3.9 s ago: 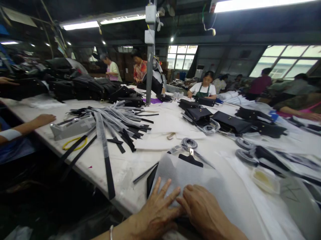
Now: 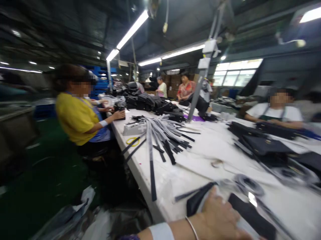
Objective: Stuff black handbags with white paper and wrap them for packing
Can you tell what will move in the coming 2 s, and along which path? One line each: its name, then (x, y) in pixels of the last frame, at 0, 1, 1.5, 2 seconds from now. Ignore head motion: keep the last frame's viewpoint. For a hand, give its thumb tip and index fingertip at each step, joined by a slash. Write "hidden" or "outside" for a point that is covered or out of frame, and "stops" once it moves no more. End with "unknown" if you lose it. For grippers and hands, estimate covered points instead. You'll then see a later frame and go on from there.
black handbag with gold clasp: (231, 221) outside outside outside
translucent white wrapping sheet: (235, 219) outside outside outside
left hand: (241, 233)/(231, 220) (250, 232)/(232, 214) (243, 222)/(233, 213) (233, 219)/(252, 229)

